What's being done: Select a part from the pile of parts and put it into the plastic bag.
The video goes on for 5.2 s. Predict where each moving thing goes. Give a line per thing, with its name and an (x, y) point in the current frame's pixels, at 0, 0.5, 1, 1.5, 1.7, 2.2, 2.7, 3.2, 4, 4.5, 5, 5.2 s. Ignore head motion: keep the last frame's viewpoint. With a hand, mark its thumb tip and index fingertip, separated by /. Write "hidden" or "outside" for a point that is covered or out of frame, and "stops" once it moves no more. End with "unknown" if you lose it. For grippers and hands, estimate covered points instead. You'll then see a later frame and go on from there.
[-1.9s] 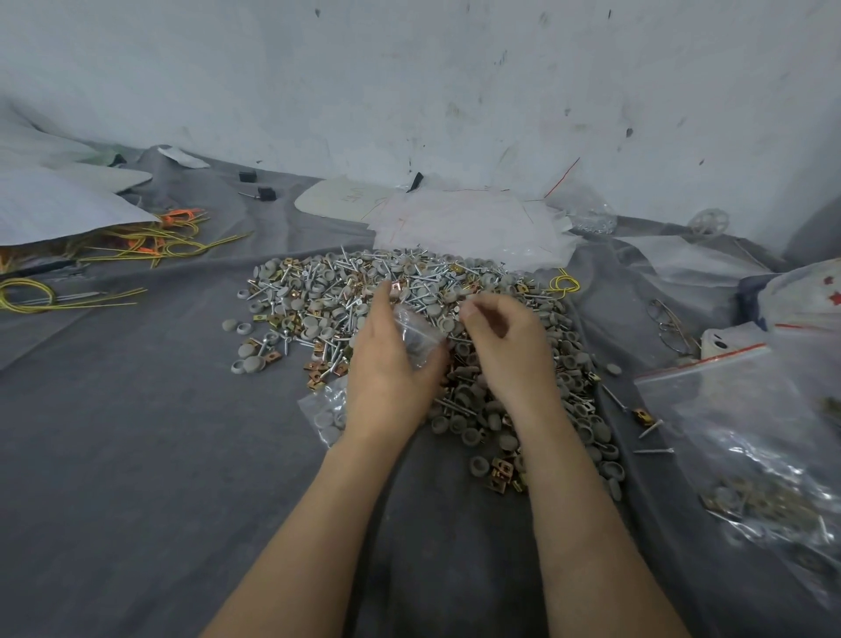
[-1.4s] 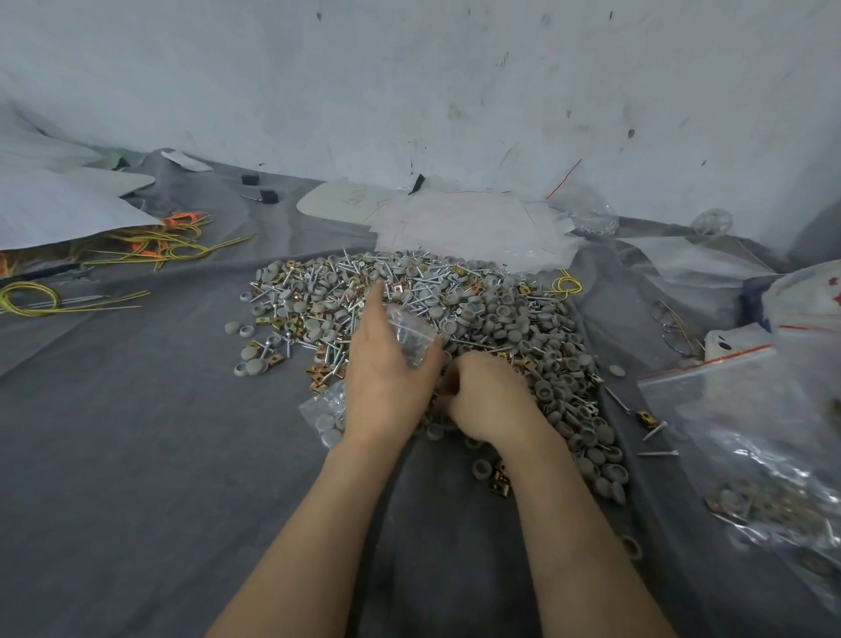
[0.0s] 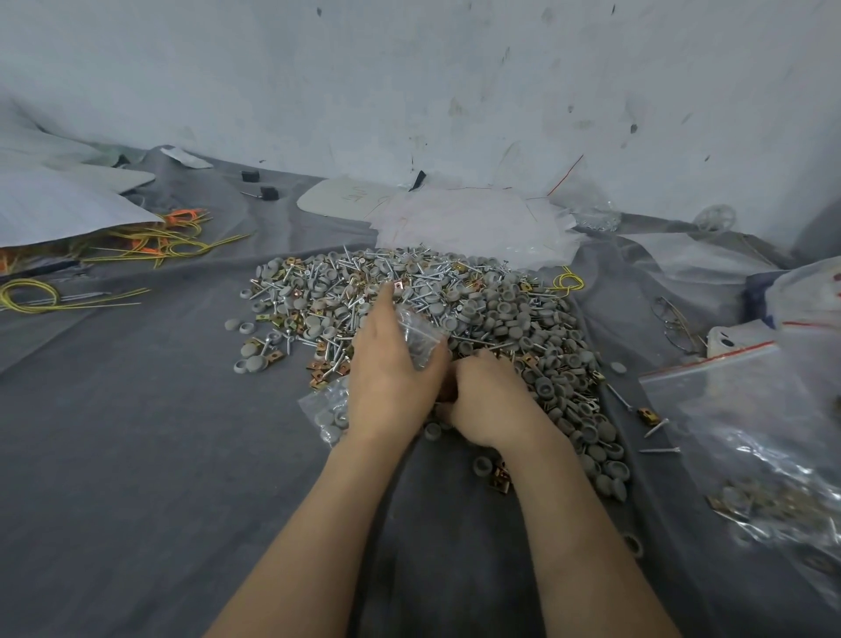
clear zip bag filled with parts: (373, 376) (375, 377) (377, 376) (373, 376) (375, 377) (380, 379) (379, 379) (380, 379) (379, 376) (370, 377) (430, 303) (470, 310)
silver screw: hidden hidden hidden hidden (481, 341) (452, 324) hidden hidden hidden hidden hidden hidden
left hand: (446, 340)/(389, 275) (449, 344)/(394, 278) (449, 347)/(397, 279) (445, 338)/(388, 275) (449, 345)/(394, 278) (460, 357)/(413, 286) (459, 354)/(411, 283) (461, 354)/(410, 284) (456, 353)/(408, 284) (454, 340)/(386, 265) (399, 239)/(405, 242) (451, 218)/(452, 230)
right hand: (445, 396)/(445, 378) (467, 323)/(468, 318) (461, 312)/(449, 302) (465, 366)/(471, 359) (485, 317)/(486, 311) (461, 314)/(450, 309) (465, 348)/(469, 334) (459, 352)/(459, 343) (458, 307)/(437, 303) (408, 332)/(414, 344) (461, 251)/(467, 245) (509, 244)/(513, 236)

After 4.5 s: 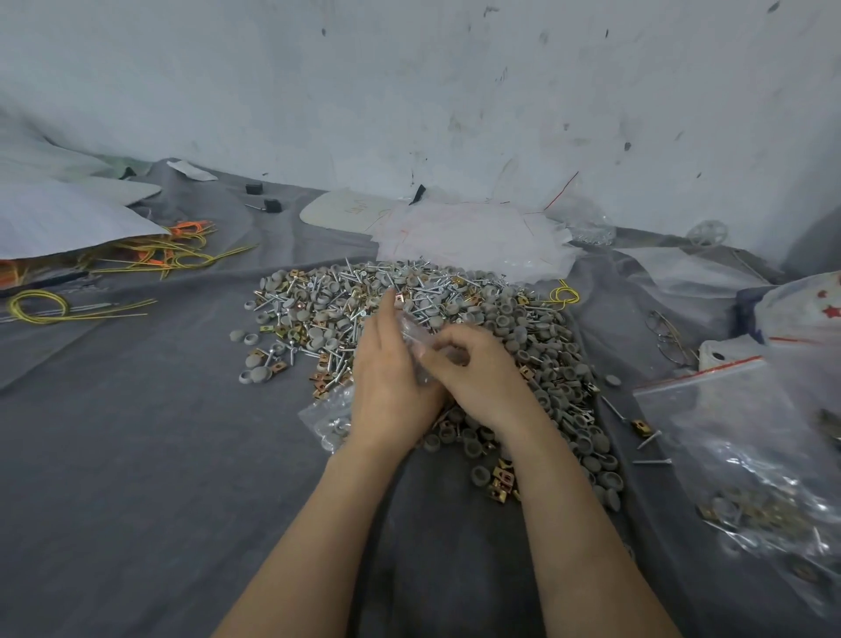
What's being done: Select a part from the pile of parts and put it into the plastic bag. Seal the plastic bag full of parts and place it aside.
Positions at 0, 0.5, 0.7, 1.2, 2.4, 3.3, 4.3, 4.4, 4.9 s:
clear zip bag filled with parts: (372, 388) (431, 319) (465, 326) (494, 352) (481, 361) (478, 362) outside outside (745, 442)
left hand: (454, 353)/(388, 280) (402, 257)/(408, 260) (451, 239)/(453, 251) (532, 270)/(517, 292) (493, 288)/(487, 302) (496, 288)/(493, 300) outside outside (766, 327)/(736, 318)
right hand: (409, 345)/(415, 356) (460, 269)/(466, 264) (506, 263)/(510, 256) (523, 274)/(520, 278) (496, 293)/(494, 291) (496, 296)/(494, 293) outside outside outside

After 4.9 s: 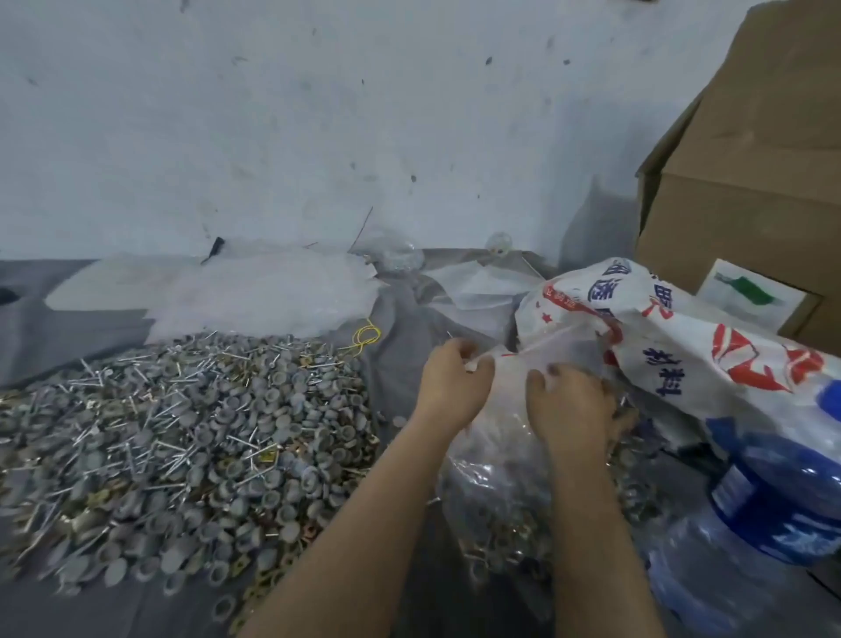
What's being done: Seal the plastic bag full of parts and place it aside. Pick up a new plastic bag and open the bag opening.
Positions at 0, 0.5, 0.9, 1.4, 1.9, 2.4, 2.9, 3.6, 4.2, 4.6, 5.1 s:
clear zip bag: hidden hidden (183, 296) (158, 289) (147, 409) (118, 488) (170, 499) (94, 471) (84, 486) (108, 475) (118, 452)
empty clear zip bag: hidden hidden hidden (185, 295) (224, 389) (301, 383) (371, 356) stops
left hand: (486, 350)/(472, 342) (177, 270)/(179, 268) (139, 280)/(147, 282) (126, 293)/(132, 299) (117, 416)/(150, 413) (74, 457)/(107, 456) (138, 470)/(174, 450) (190, 445)/(195, 448) (172, 462)/(186, 460) (196, 467)/(215, 462) (200, 465)/(203, 484)
right hand: (541, 371)/(552, 365) (238, 302)/(239, 303) (179, 338)/(189, 333) (203, 273)/(205, 266) (133, 490)/(127, 437) (309, 398)/(289, 403) (232, 408)/(211, 423) (210, 442)/(201, 434) (169, 465)/(169, 447) (207, 445)/(198, 452) (213, 446)/(204, 471)

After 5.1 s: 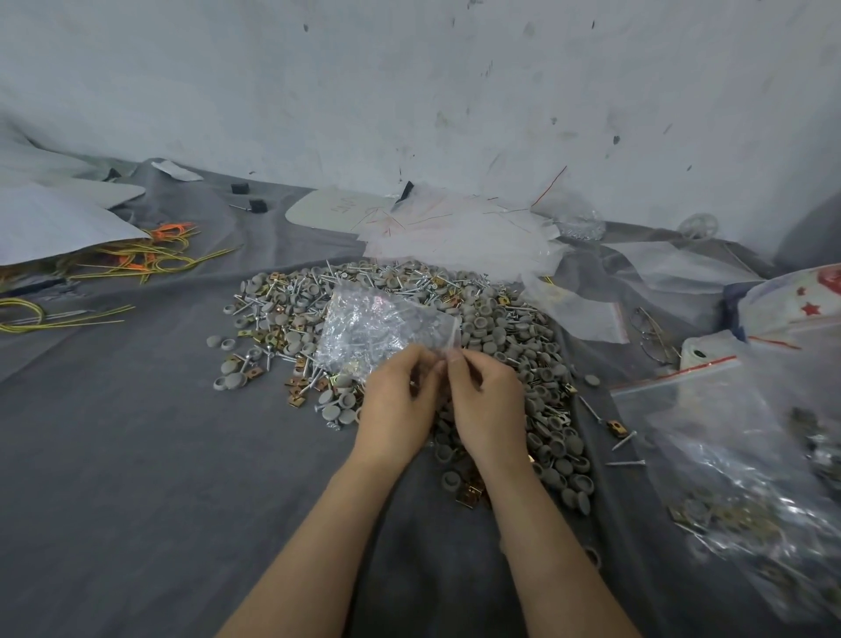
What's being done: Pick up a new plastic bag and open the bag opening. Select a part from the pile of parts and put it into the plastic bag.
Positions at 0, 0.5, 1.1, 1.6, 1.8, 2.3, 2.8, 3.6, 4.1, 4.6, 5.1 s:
clear zip bag: (385, 333) (421, 323) (408, 294) (425, 305) (475, 328) (396, 294) (371, 343) (245, 357) (105, 339) (149, 402) (193, 413)
left hand: (441, 362)/(445, 378) (413, 355)/(404, 374) (441, 366)/(440, 365) (449, 307)/(485, 306) (508, 330)/(522, 322) (446, 300)/(441, 294) (480, 411)/(468, 281) (303, 351)/(274, 263) (198, 289)/(111, 224) (226, 348)/(162, 270) (299, 348)/(211, 274)
right hand: (454, 349)/(439, 368) (479, 350)/(476, 351) (439, 326)/(424, 315) (535, 308)/(435, 307) (565, 310)/(482, 294) (506, 305)/(432, 313) (500, 289)/(418, 318) (301, 238)/(283, 290) (215, 317)/(235, 290) (285, 384)/(290, 365) (336, 378)/(320, 359)

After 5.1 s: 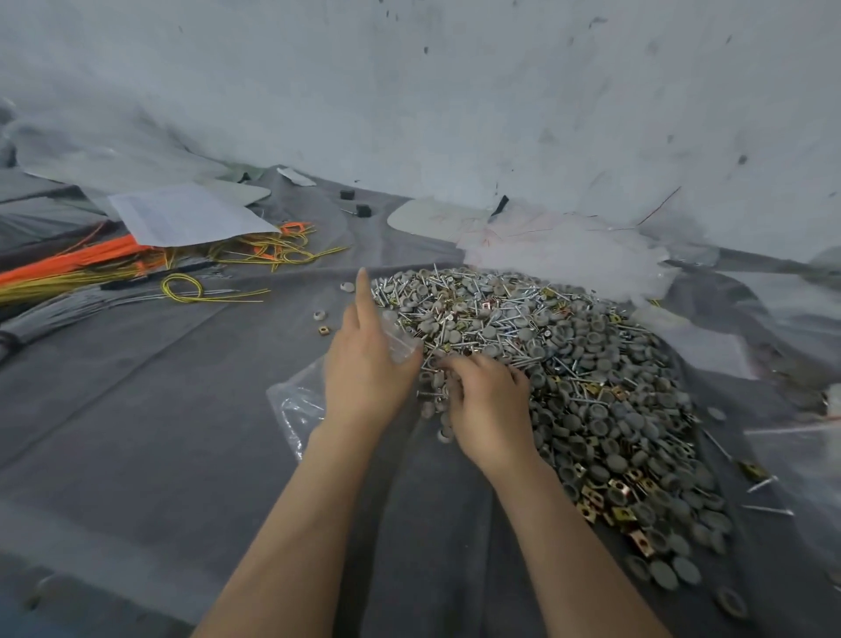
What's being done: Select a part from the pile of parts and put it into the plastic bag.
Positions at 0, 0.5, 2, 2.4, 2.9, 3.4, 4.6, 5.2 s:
clear zip bag: (328, 388) (354, 401) (370, 402) (368, 403) (369, 403) (388, 406) stops
left hand: (421, 341)/(357, 265) (454, 374)/(400, 288) (468, 376)/(418, 292) (464, 373)/(417, 291) (463, 373)/(419, 292) (488, 373)/(446, 288) stops
right hand: (452, 374)/(436, 354) (482, 342)/(481, 335) (482, 338)/(483, 328) (517, 343)/(505, 326) (503, 351)/(489, 344) (487, 344)/(493, 334) (493, 338)/(504, 339) (507, 365)/(505, 357)

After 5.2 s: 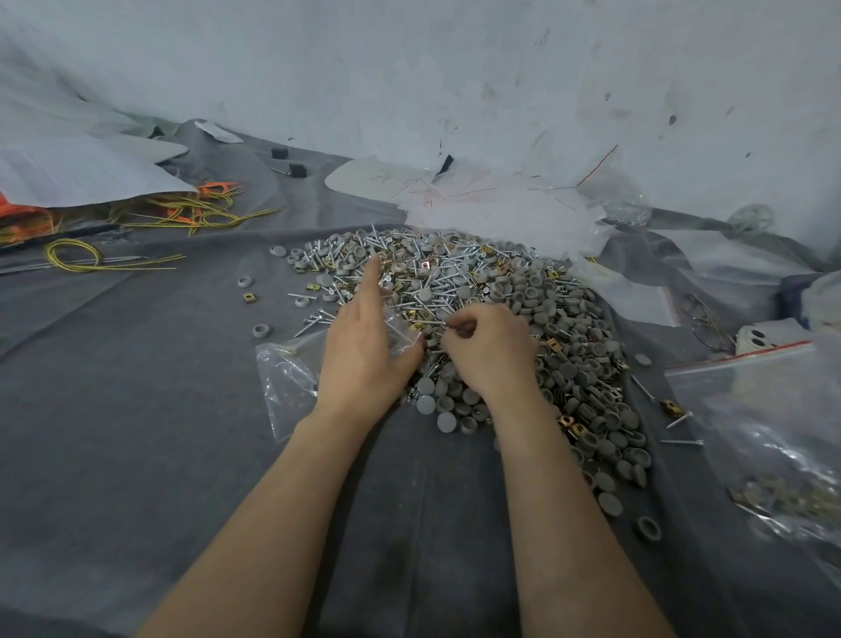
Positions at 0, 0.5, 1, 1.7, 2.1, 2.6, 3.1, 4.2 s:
clear zip bag: (318, 371) (318, 370) (318, 371) (319, 371) (316, 372) (318, 372) (335, 314) (336, 369)
silver screw: hidden hidden (462, 329) (409, 309) hidden hidden hidden hidden
left hand: (420, 335)/(372, 249) (421, 336)/(374, 249) (421, 333)/(374, 250) (420, 337)/(374, 251) (422, 333)/(370, 250) (418, 338)/(372, 251) (398, 268)/(309, 197) (433, 336)/(384, 250)
right hand: (445, 322)/(444, 315) (457, 319)/(456, 309) (473, 300)/(470, 297) (411, 300)/(408, 297) (422, 322)/(434, 318) (442, 297)/(450, 293) (475, 308)/(477, 298) (473, 288)/(472, 290)

